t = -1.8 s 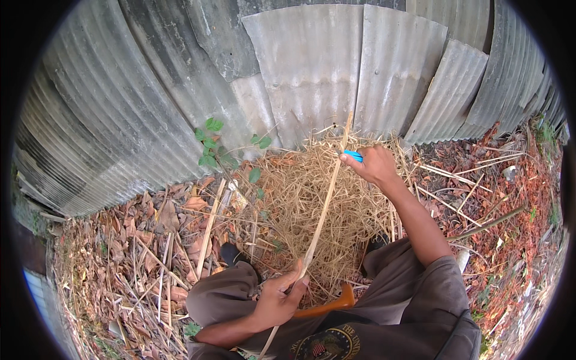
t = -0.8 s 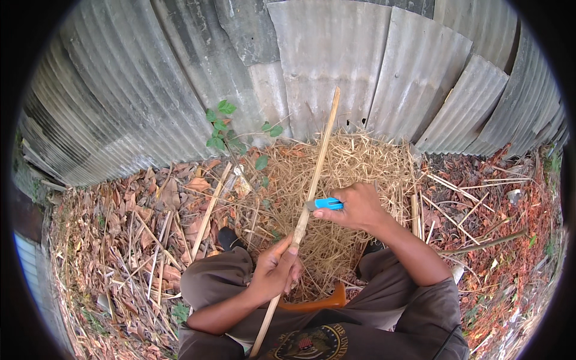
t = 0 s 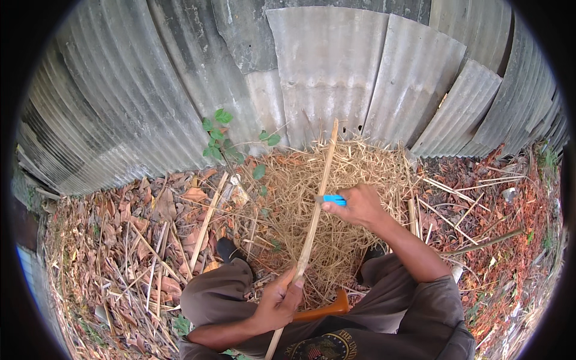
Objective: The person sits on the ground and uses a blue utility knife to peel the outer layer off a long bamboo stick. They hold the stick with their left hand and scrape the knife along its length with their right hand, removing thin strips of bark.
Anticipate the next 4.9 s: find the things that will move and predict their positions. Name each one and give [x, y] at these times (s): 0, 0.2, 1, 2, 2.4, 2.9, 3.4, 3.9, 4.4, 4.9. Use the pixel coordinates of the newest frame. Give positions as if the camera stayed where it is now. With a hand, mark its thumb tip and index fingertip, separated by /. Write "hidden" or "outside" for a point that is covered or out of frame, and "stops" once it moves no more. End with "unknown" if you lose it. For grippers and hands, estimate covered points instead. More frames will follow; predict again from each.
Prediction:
long bamboo strip: [311, 238] [312, 235] [377, 243] [308, 217] [307, 216] [312, 223] [319, 223] [383, 246] [311, 218] [313, 227]
blue utility knife: [334, 200] [339, 188] hidden [325, 213] [327, 199] [328, 218] [348, 171] [341, 188] [332, 207] [334, 201]
left hand: [303, 283]/[307, 263] [303, 285]/[307, 265] [318, 318]/[322, 306] [300, 274]/[299, 252] [301, 270]/[297, 247] [301, 281]/[296, 257] [306, 280]/[300, 256] [323, 311]/[326, 285] [303, 265]/[303, 245] [302, 278]/[303, 260]
right hand: [322, 208]/[345, 207] [326, 193]/[350, 197] [401, 133]/[407, 157] [312, 227]/[338, 218] [315, 215]/[344, 201] [318, 227]/[345, 218] [337, 176]/[360, 177] [408, 136]/[413, 156] [321, 218]/[347, 212] [322, 209]/[348, 208]

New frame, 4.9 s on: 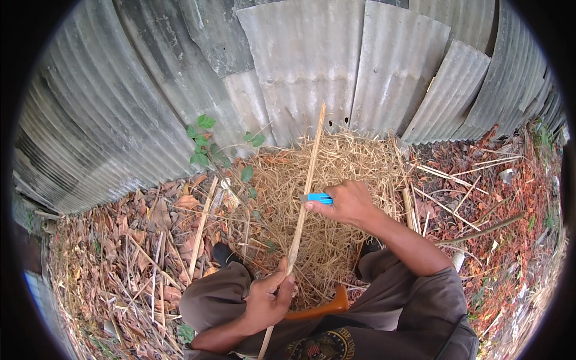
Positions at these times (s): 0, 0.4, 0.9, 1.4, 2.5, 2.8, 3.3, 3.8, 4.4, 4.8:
long bamboo strip: [299, 228] [315, 233] [329, 234] [293, 218] [292, 237] [309, 243] [314, 247] [293, 232] [288, 239] [287, 246]
blue utility knife: [320, 199] [349, 153] [406, 140] [335, 176] [312, 218] [360, 144] [383, 138] [333, 201] [309, 219] [307, 229]
left hand: [292, 280]/[292, 262] [301, 289]/[298, 269] [302, 290]/[305, 270] [289, 255]/[288, 233] [285, 272]/[285, 253] [290, 287]/[295, 266] [292, 296]/[296, 273] [285, 267]/[296, 253] [278, 267]/[296, 261] [278, 264]/[295, 259]
right hand: [307, 209]/[336, 204] [335, 160]/[359, 164] [395, 128]/[404, 152] [319, 187]/[343, 186] [304, 221]/[334, 213] [341, 151]/[365, 166] [372, 135]/[388, 150] [320, 212]/[343, 209] [300, 220]/[331, 215] [297, 241]/[325, 235]

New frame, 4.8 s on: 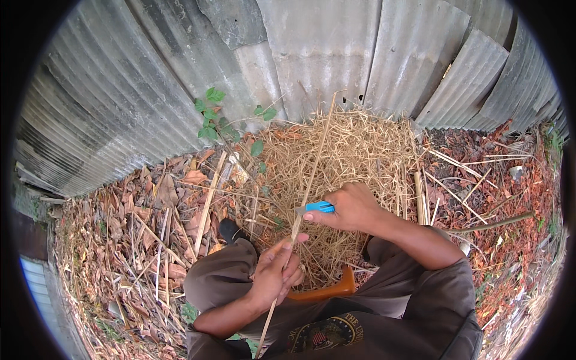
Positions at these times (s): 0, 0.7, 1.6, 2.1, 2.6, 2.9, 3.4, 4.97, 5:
long bamboo strip: [297, 225] [302, 226] [306, 224] [344, 227] [296, 214] [301, 215] [309, 218] stops
blue utility knife: [319, 208] [333, 175] [344, 150] [335, 163] [325, 178] [322, 202] [334, 184] [340, 168] [344, 165]
left hand: [288, 244]/[305, 239] [294, 250]/[312, 244] [296, 254]/[311, 246] [308, 281]/[321, 265] [293, 248]/[299, 230] [295, 253]/[298, 233] [301, 264]/[302, 241] [305, 260]/[304, 237] [306, 260]/[305, 237]
right hand: [308, 220]/[336, 215] [326, 176]/[354, 178] [326, 162]/[353, 167] [420, 107]/[424, 131] [312, 188]/[344, 186] [311, 210]/[342, 201] [319, 193]/[349, 192] [326, 185]/[354, 176] [330, 177]/[357, 170]

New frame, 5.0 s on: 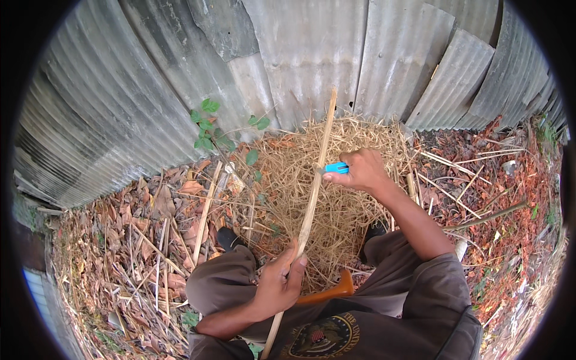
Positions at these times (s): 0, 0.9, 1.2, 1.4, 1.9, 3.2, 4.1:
long bamboo strip: [308, 220] [327, 229] [332, 237] [317, 221] [313, 216] [369, 226] [305, 219]
blue utility knife: [336, 168] [369, 133] [404, 124] [391, 133] [345, 163] hidden [331, 168]
left hand: [303, 259]/[301, 237] [313, 278]/[313, 255] [313, 281]/[314, 256] [303, 269]/[302, 242] [306, 261]/[303, 237] [315, 286]/[320, 258] [300, 265]/[298, 239]
right hand: [323, 180]/[349, 172] [357, 133]/[378, 145] [392, 113]/[405, 136] [395, 112]/[403, 135] [325, 176]/[349, 175] [420, 108]/[421, 127] [321, 175]/[347, 174]

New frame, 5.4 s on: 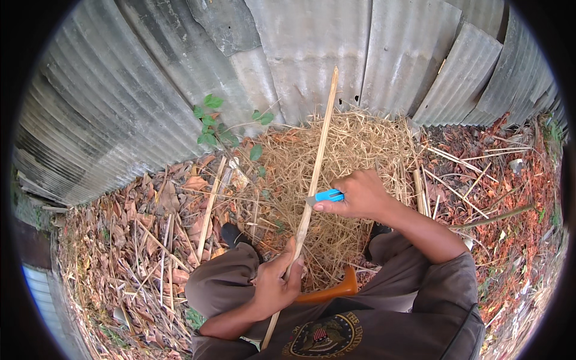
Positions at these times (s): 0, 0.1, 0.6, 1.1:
long bamboo strip: [308, 209] [308, 207] [310, 218] [339, 222]
blue utility knife: [328, 196] [328, 193] [337, 175] hidden
left hand: [300, 263]/[296, 240] [299, 264]/[295, 240] [301, 268]/[299, 246] [308, 282]/[308, 259]
right hand: [318, 212]/[347, 200] [317, 210]/[346, 195] [323, 185]/[350, 180] [413, 104]/[415, 130]

